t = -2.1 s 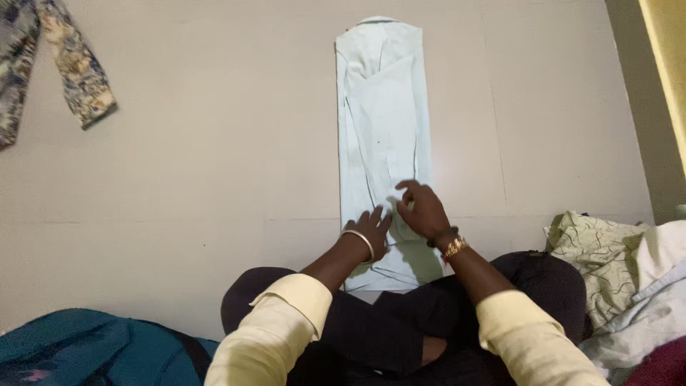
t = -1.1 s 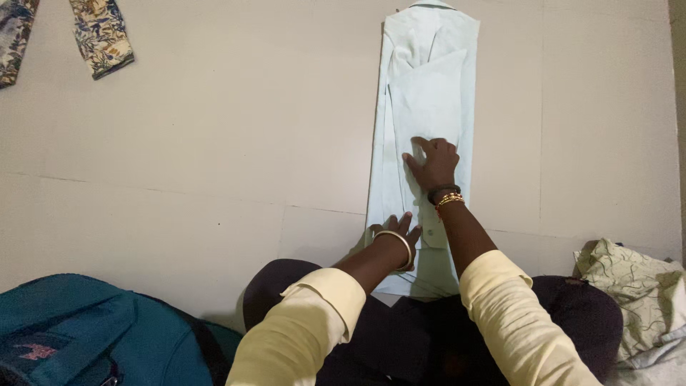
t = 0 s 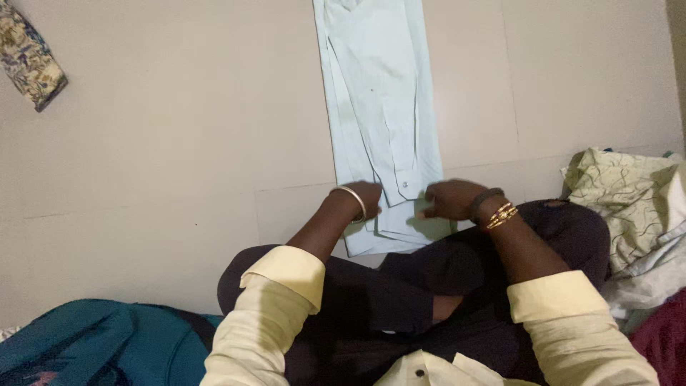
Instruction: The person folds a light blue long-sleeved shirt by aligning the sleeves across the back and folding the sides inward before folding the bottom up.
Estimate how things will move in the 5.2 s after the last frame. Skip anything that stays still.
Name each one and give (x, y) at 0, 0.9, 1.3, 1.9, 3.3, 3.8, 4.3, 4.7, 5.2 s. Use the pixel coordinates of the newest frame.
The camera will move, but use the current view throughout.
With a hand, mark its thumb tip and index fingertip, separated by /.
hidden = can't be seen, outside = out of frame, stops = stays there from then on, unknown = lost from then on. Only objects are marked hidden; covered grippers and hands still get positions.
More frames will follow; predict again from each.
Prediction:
light blue long-sleeved shirt: (381, 105) (378, 101) (375, 98) (374, 75) (374, 101) stops
left hand: (377, 212)/(370, 201) (342, 215)/(351, 210) (329, 185)/(348, 184) (340, 150)/(331, 157) (348, 191)/(333, 207) (348, 183)/(331, 173) (344, 178)/(333, 173) (359, 159)/(345, 138) (396, 198)/(352, 146)
right hand: (421, 213)/(431, 201) (441, 200)/(446, 206) (446, 173)/(430, 172) (434, 134)/(439, 143) (434, 199)/(441, 194) (424, 178)/(441, 173) (425, 173)/(439, 173) (421, 148)/(430, 126) (380, 180)/(409, 137)

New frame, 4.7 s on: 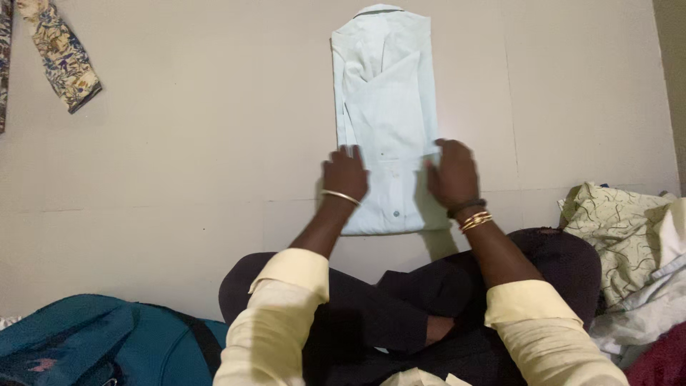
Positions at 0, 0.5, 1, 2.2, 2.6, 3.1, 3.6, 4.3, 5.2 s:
light blue long-sleeved shirt: (386, 121) (387, 123) (387, 123) (387, 123) (382, 126) (383, 139) stops
left hand: (368, 174)/(356, 153) (401, 213)/(361, 161) (407, 252)/(382, 200) (387, 246)/(378, 191) (385, 231)/(388, 219) (366, 185)/(360, 175) (348, 168)/(343, 161) (349, 167)/(342, 155) (390, 210)/(348, 167)
right hand: (427, 166)/(436, 147) (386, 196)/(416, 156) (415, 226)/(439, 183) (410, 236)/(406, 185) (420, 239)/(405, 193) (440, 186)/(448, 190) (424, 176)/(439, 183) (432, 178)/(442, 155) (401, 199)/(442, 153)

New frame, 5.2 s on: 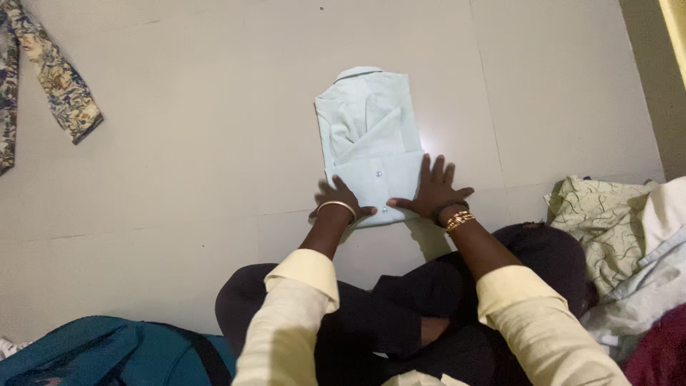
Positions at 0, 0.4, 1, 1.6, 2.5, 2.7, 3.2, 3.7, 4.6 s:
light blue long-sleeved shirt: (371, 149) (375, 149) (373, 137) (370, 139) (367, 141) (368, 142) (372, 152) (369, 199) (366, 195)
left hand: (380, 216)/(338, 177) (355, 233)/(339, 212) (349, 212)/(344, 199) (349, 208)/(345, 203) (389, 223)/(391, 206) (383, 221)/(391, 195) (391, 226)/(392, 219) (391, 262)/(389, 259) (353, 178)/(358, 168)
right hand: (390, 205)/(428, 158) (424, 162)/(438, 159) (430, 199)/(440, 198) (433, 174)/(441, 180) (402, 179)/(396, 163) (386, 188)/(388, 167) (375, 205)/(379, 174) (376, 216)/(378, 215) (408, 183)/(400, 188)

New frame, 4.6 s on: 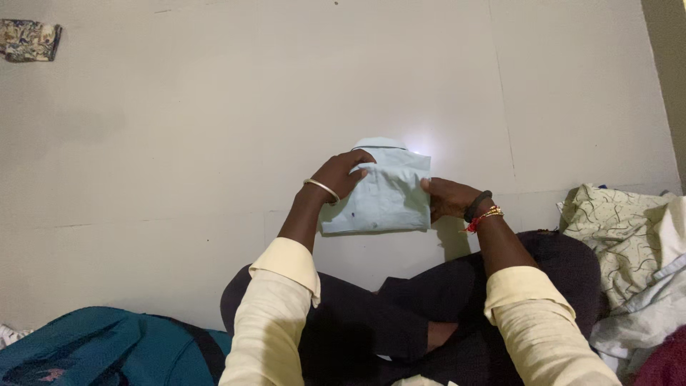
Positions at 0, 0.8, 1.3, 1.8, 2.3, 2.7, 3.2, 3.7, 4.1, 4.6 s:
light blue long-sleeved shirt: (378, 191) (385, 180) (389, 182) (388, 182) (391, 182) (395, 182) stops
left hand: (366, 173)/(372, 164) (351, 167)/(346, 160) (347, 179)/(343, 168) (346, 176)/(339, 161) (351, 174)/(346, 162) (350, 178)/(345, 186) (353, 186)/(347, 192) (360, 215)/(347, 213) (390, 180)/(376, 157) (403, 198)/(384, 162)
right hand: (421, 180)/(411, 186) (419, 173)/(425, 188) (431, 180)/(433, 186) (436, 164)/(446, 173) (436, 161)/(448, 172) (442, 158)/(454, 162) (420, 167)/(450, 146) (371, 218)/(397, 163) (380, 203)/(396, 158) (416, 182)/(455, 151)

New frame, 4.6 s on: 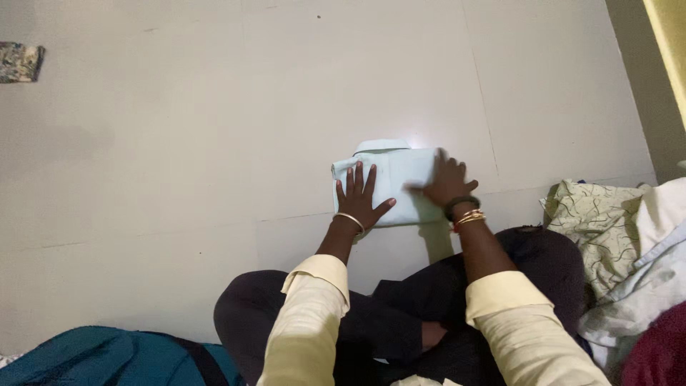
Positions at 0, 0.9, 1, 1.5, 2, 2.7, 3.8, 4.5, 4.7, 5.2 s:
light blue long-sleeved shirt: (388, 186) (386, 185) (388, 185) (387, 189) (387, 189) (387, 189) (387, 189) (441, 181) (432, 181) (400, 217)
left hand: (394, 202)/(373, 166) (395, 203)/(373, 167) (395, 204)/(373, 168) (387, 205)/(376, 168) (392, 191)/(376, 161) (382, 180)/(345, 158) (376, 183)/(338, 165) (388, 215)/(361, 189) (370, 240)/(347, 218) (350, 225)/(336, 216)
right hand: (406, 185)/(443, 151) (428, 160)/(430, 148) (431, 167)/(445, 140) (375, 186)/(392, 159) (392, 175)/(405, 157) (401, 173)/(434, 151) (404, 182)/(445, 167) (446, 190)/(459, 167) (414, 217)/(426, 185) (394, 229)/(388, 208)

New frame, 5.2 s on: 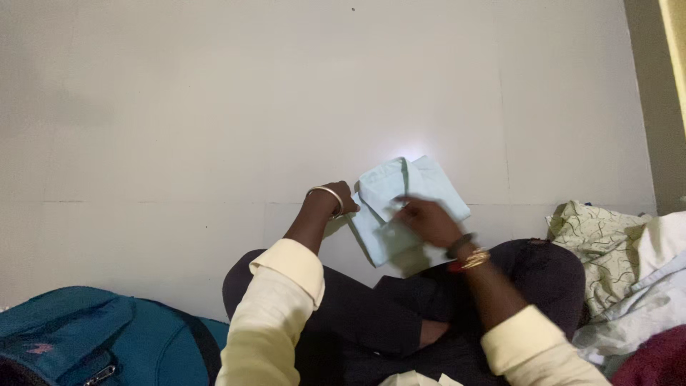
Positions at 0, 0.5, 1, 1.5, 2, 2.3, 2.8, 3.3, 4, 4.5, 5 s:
light blue long-sleeved shirt: (407, 208) (398, 209) (397, 209) (387, 189) (389, 185) (389, 185) (390, 181) (390, 180) (389, 196) stops
left hand: (358, 211)/(343, 203) (352, 213)/(346, 203) (350, 215)/(341, 204) (353, 167)/(341, 159) (382, 205)/(358, 171) (380, 201)/(362, 192) (384, 198)/(380, 191) (387, 182)/(381, 186) (386, 203)/(384, 198) (382, 202)/(378, 197) (385, 193)/(382, 196)
right hand: (401, 218)/(396, 199) (436, 184)/(447, 180) (430, 186)/(442, 184) (428, 197)/(445, 191) (385, 219)/(426, 170) (396, 207)/(426, 188) (388, 247)/(389, 205) (383, 254)/(383, 202) (389, 247)/(392, 222) (391, 211)/(394, 185) (385, 204)/(392, 190)

